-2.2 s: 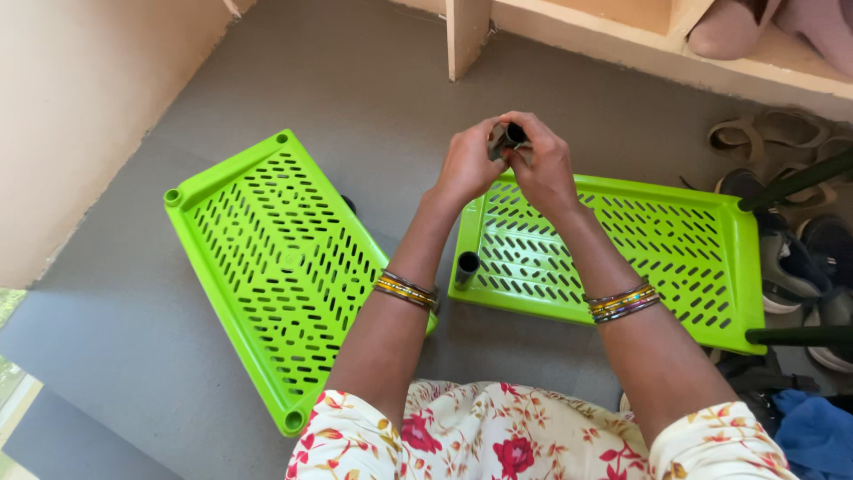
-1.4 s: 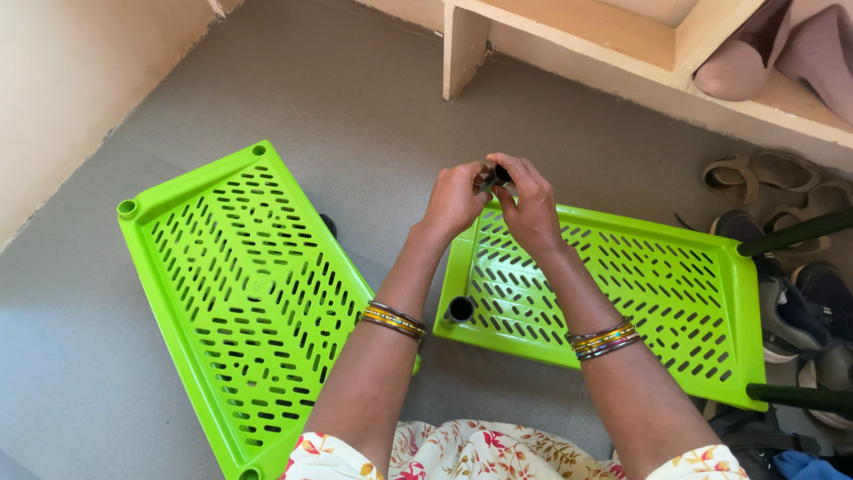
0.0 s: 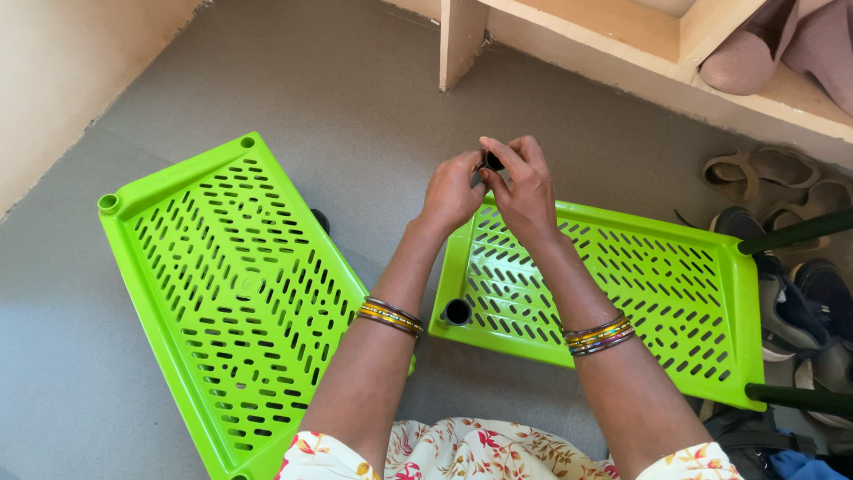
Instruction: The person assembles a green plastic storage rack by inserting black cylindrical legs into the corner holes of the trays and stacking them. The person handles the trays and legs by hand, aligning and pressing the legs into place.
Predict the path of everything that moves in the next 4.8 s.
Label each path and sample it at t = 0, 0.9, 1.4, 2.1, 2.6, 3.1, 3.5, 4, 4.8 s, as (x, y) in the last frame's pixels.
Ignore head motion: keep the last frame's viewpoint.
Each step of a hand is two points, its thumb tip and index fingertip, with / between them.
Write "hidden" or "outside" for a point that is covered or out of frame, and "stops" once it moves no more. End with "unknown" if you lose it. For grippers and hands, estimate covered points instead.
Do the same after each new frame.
black cylindrical leg: (490, 165) (493, 169) (488, 166) (485, 165) (486, 167) (482, 168) (487, 167) (489, 166) (472, 168)
left hand: (483, 185)/(487, 162) (481, 178)/(481, 163) (480, 175)/(473, 165) (484, 180)/(469, 154) (477, 177)/(475, 160) (477, 177)/(475, 159) (482, 176)/(484, 156) (482, 177)/(479, 148) (476, 174)/(470, 140)
right hand: (486, 174)/(485, 138) (479, 180)/(494, 153) (476, 175)/(500, 151) (489, 176)/(476, 141) (480, 177)/(489, 145) (478, 181)/(482, 147) (480, 176)/(496, 154) (483, 171)/(485, 146) (481, 177)/(471, 143)

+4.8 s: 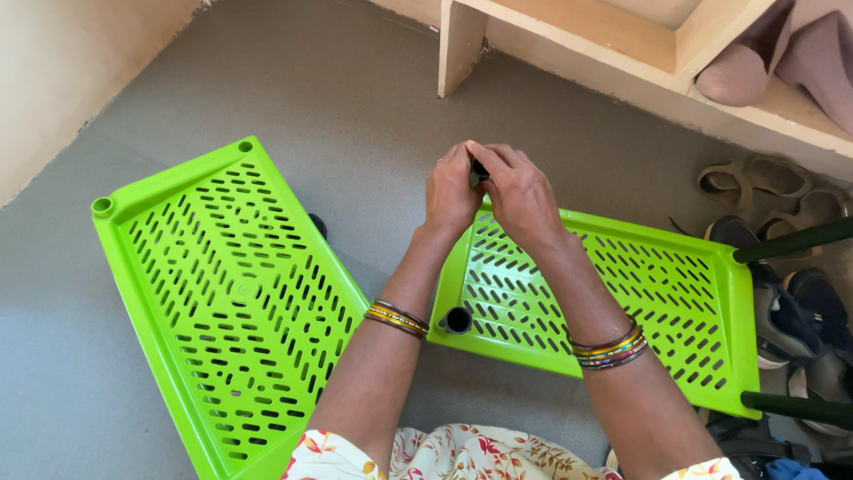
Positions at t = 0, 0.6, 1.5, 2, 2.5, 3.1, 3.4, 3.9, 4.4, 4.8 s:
black cylindrical leg: (477, 173) (475, 173) (490, 166) (489, 156) (486, 154) (479, 163) (482, 173) (474, 171) (481, 170) (488, 171)
left hand: (481, 179)/(475, 145) (484, 176)/(466, 137) (500, 176)/(487, 152) (492, 157)/(486, 142) (489, 157)/(487, 145) (481, 190)/(473, 162) (469, 258)/(467, 228) (459, 252)/(466, 242) (466, 253)/(470, 240) (501, 185)/(474, 155)
right hand: (487, 183)/(478, 148) (485, 181)/(476, 151) (502, 165)/(490, 138) (493, 157)/(490, 131) (493, 161)/(490, 127) (471, 166)/(476, 130) (472, 115)/(474, 150) (464, 110)/(465, 146) (470, 98)/(480, 146) (500, 113)/(485, 124)

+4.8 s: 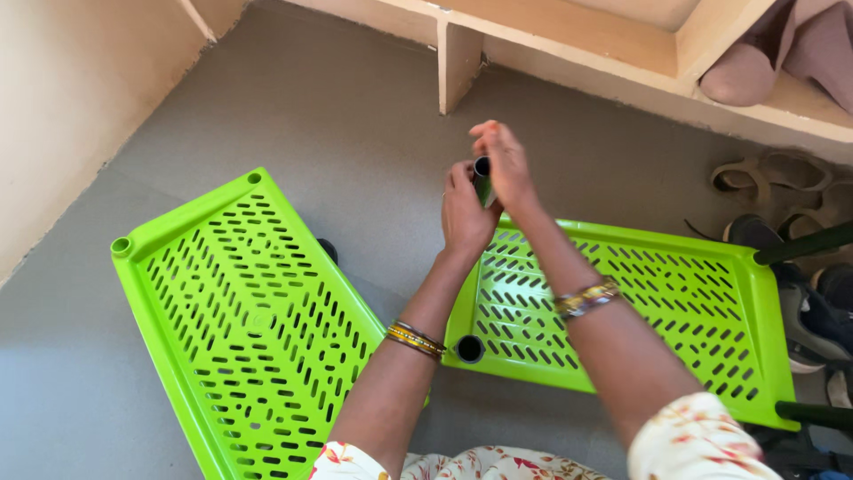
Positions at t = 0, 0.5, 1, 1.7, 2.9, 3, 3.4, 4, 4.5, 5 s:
left hand: (499, 201)/(469, 173) (514, 157)/(491, 169) (511, 163)/(487, 159) (516, 144)/(492, 149) (501, 163)/(471, 116) (504, 163)/(468, 111) (500, 264)/(460, 216) (481, 256)/(457, 220) stops
right hand: (492, 131)/(478, 142) (494, 337)/(508, 272) (490, 334)/(505, 272) (489, 307)/(507, 249) (460, 172)/(462, 156) (460, 167)/(462, 159) (464, 146)/(455, 164) (469, 138)/(458, 155) (464, 128)/(464, 170) (479, 123)/(464, 157)

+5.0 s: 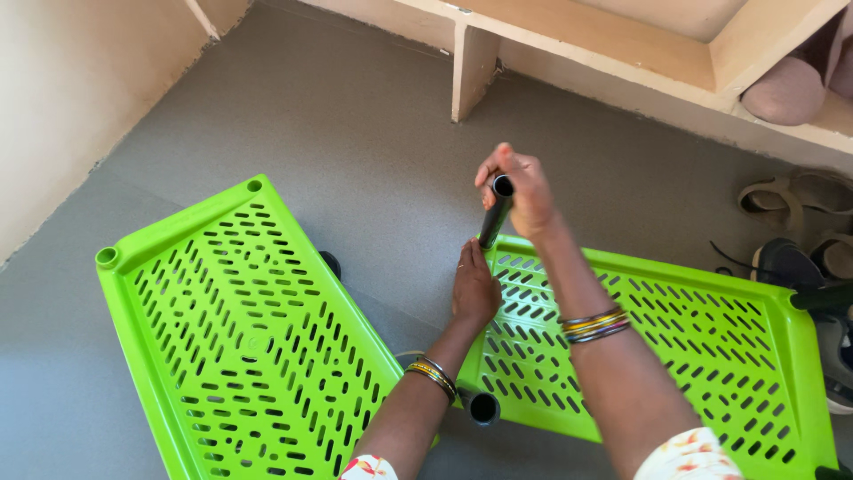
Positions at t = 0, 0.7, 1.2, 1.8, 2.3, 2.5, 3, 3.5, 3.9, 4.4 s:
left hand: (491, 278)/(470, 237) (497, 276)/(476, 235) (547, 189)/(518, 192) (537, 194)/(518, 199) (536, 192)/(515, 201) (541, 188)/(520, 193) (537, 192)/(516, 200) (544, 177)/(523, 190) (545, 190)/(522, 187) (435, 302)/(454, 272)
right hand: (505, 143)/(485, 178) (532, 151)/(496, 191) (479, 290)/(509, 237) (468, 303)/(503, 244) (468, 303)/(502, 244) (467, 303)/(502, 244) (467, 303)/(502, 245) (467, 304)/(500, 245) (467, 305)/(500, 246) (512, 317)/(508, 259)

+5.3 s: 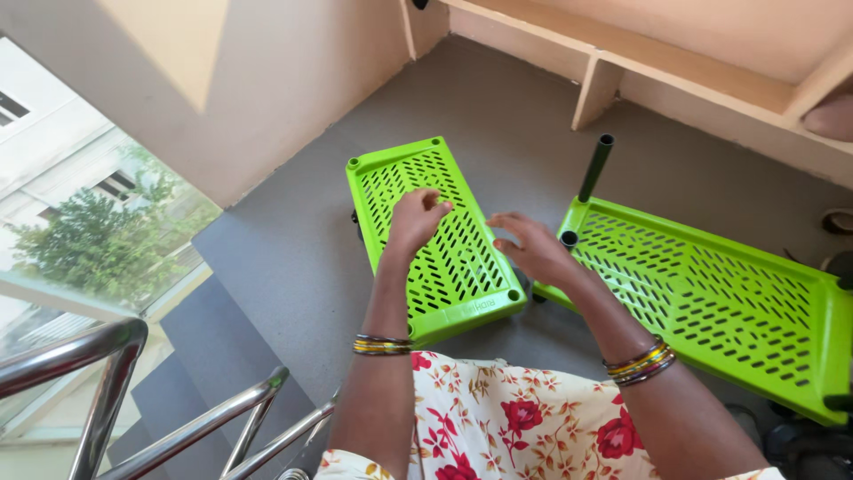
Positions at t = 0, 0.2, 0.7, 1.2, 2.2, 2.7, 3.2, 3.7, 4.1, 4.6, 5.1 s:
green perforated plastic tray: (429, 233) (429, 233) (423, 230) (423, 232) (429, 226) (435, 224) (444, 217) (484, 156) (713, 148) outside (847, 200)
left hand: (450, 204)/(437, 192) (408, 223)/(393, 217) (389, 252)/(371, 250) (394, 267)/(382, 272) (390, 262)/(382, 263) (395, 237)/(395, 244) (415, 221)/(409, 227) (412, 158)/(415, 159) (551, 135)/(596, 153) (639, 166)/(666, 151) (605, 167)/(622, 151)
right hand: (493, 243)/(489, 222) (480, 253)/(475, 232) (475, 249)/(490, 221) (477, 266)/(497, 247) (487, 254)/(502, 243) (441, 262)/(456, 237) (404, 263)/(419, 233) (563, 202)/(582, 177) (851, 181)/(802, 170) outside outside

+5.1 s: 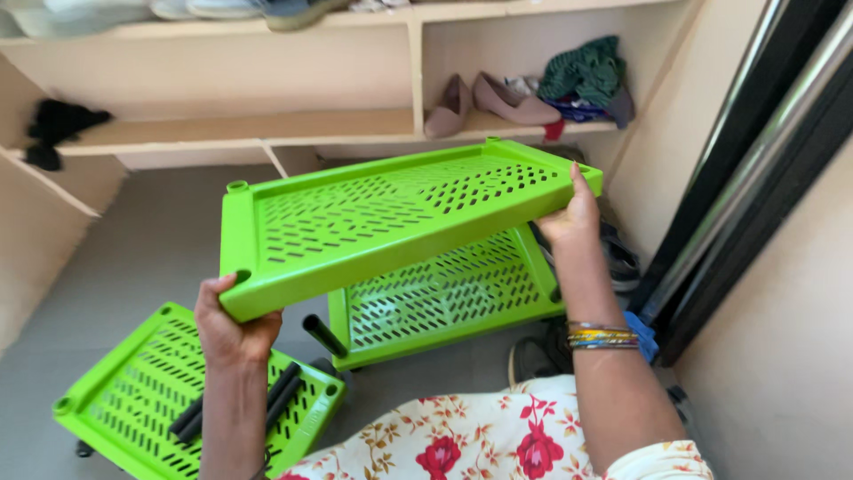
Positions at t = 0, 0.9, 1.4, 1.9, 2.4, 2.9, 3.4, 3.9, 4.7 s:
green perforated plastic tray: (411, 203) (425, 193) (433, 212) (429, 223) (428, 223) (431, 224) (421, 226) (406, 241) (386, 244)
left hand: (226, 278)/(243, 252) (240, 256)/(264, 229) (277, 259)/(289, 262) (292, 277)/(299, 291) (293, 277)/(295, 293) (301, 285)/(297, 305) (295, 282)/(296, 297) (291, 293)/(298, 292) (295, 320)/(301, 308)
right hand: (576, 163)/(557, 160) (627, 204)/(621, 204) (606, 223)/(608, 222) (595, 230)/(595, 229) (589, 232)/(591, 233) (598, 235)/(595, 236) (535, 203)/(550, 181) (310, 360)/(256, 309) (312, 338)/(256, 310)

